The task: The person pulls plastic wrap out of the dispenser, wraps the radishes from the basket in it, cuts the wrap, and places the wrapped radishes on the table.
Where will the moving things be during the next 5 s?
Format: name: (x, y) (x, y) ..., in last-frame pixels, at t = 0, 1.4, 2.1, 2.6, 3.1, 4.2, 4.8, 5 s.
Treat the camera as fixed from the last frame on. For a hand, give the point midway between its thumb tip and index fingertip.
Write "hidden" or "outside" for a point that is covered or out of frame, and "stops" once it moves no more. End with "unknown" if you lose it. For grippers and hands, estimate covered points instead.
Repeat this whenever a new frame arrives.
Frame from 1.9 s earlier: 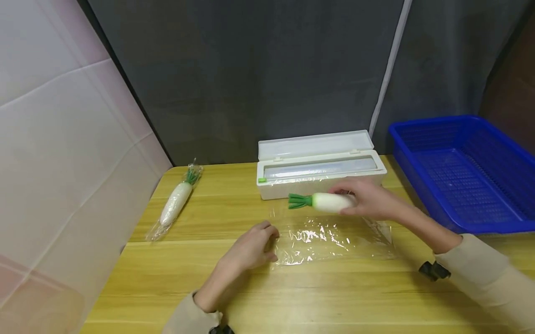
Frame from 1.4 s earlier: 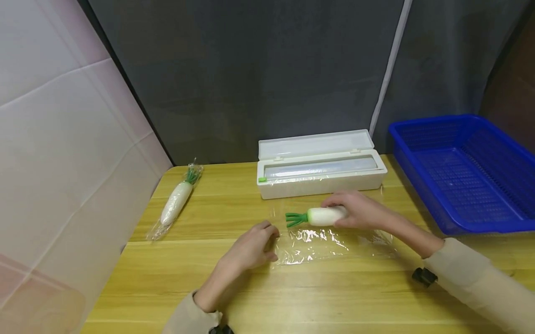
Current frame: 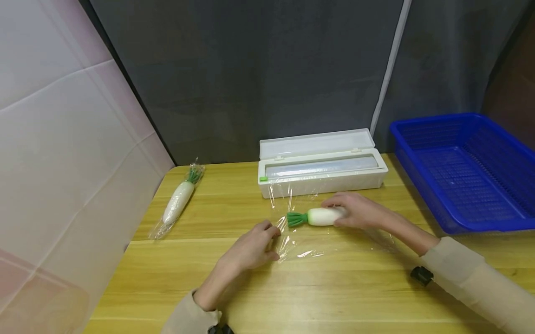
sheet of clear plastic wrap: (328, 231) (329, 229) (329, 228) (330, 228) (330, 228) (330, 217) (330, 207) (330, 205)
left hand: (268, 245) (274, 249) (268, 260) (265, 256) (267, 257) (263, 236) (261, 217) (261, 211)
right hand: (317, 215) (343, 220) (374, 247) (377, 243) (379, 241) (383, 220) (380, 201) (377, 197)

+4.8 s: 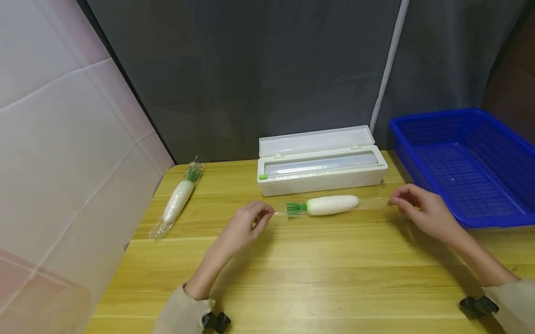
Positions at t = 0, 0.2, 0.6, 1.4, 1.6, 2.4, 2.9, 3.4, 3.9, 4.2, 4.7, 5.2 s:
sheet of clear plastic wrap: (329, 205) (330, 203) (332, 200) (326, 200) (326, 199) (324, 200) (324, 200) (325, 200) (316, 197) stops
left hand: (261, 215) (261, 210) (260, 199) (259, 193) (259, 194) (262, 205) (262, 206) (259, 203) (243, 189) (245, 179) (252, 176) (258, 174)
right hand: (379, 199) (377, 194) (372, 184) (364, 182) (363, 186) (359, 199) (361, 199) (366, 194) (371, 172) (363, 166) (345, 162) (325, 161)

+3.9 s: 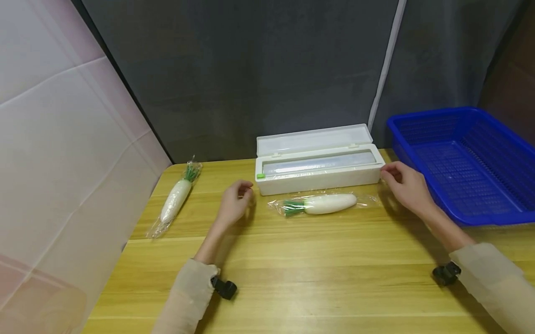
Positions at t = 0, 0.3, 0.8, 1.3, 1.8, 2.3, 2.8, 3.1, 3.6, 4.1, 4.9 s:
left hand: (241, 188) (242, 178) (250, 176) (256, 173) stops
right hand: (369, 171) (362, 165) (343, 161) (323, 160) (301, 160) (282, 162) (258, 170) (251, 172) (246, 175) (250, 175) (252, 174)

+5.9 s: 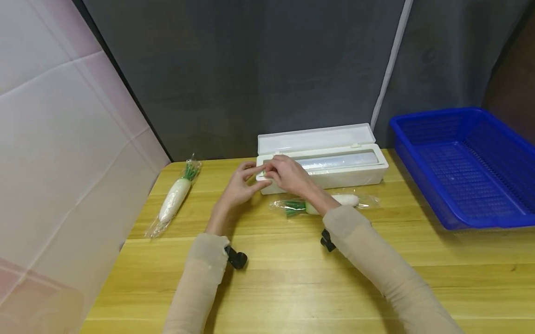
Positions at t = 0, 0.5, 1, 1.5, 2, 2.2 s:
right hand: (255, 174) (257, 174) (272, 172) (286, 170) (298, 169) (302, 168)

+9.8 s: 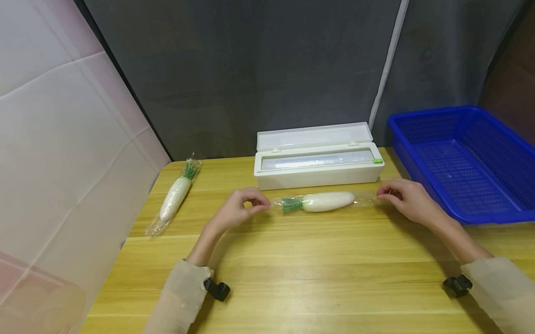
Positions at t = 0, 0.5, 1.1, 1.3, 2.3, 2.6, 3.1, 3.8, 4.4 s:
white radish with green leaves: (320, 201) (320, 201) (320, 201) (320, 201) (321, 200) (318, 201) (314, 196) (309, 172) (304, 161)
sheet of clear plastic wrap: (323, 200) (323, 202) (322, 202) (322, 202) (319, 200) (317, 201) (313, 196) (307, 171) (302, 159)
left hand: (257, 206) (259, 215) (261, 210) (261, 209) (262, 194) (263, 194) (262, 184) (283, 179) (296, 166)
right hand: (365, 196) (362, 204) (358, 205) (358, 206) (327, 195) (318, 201) (314, 202) (309, 183) (304, 176)

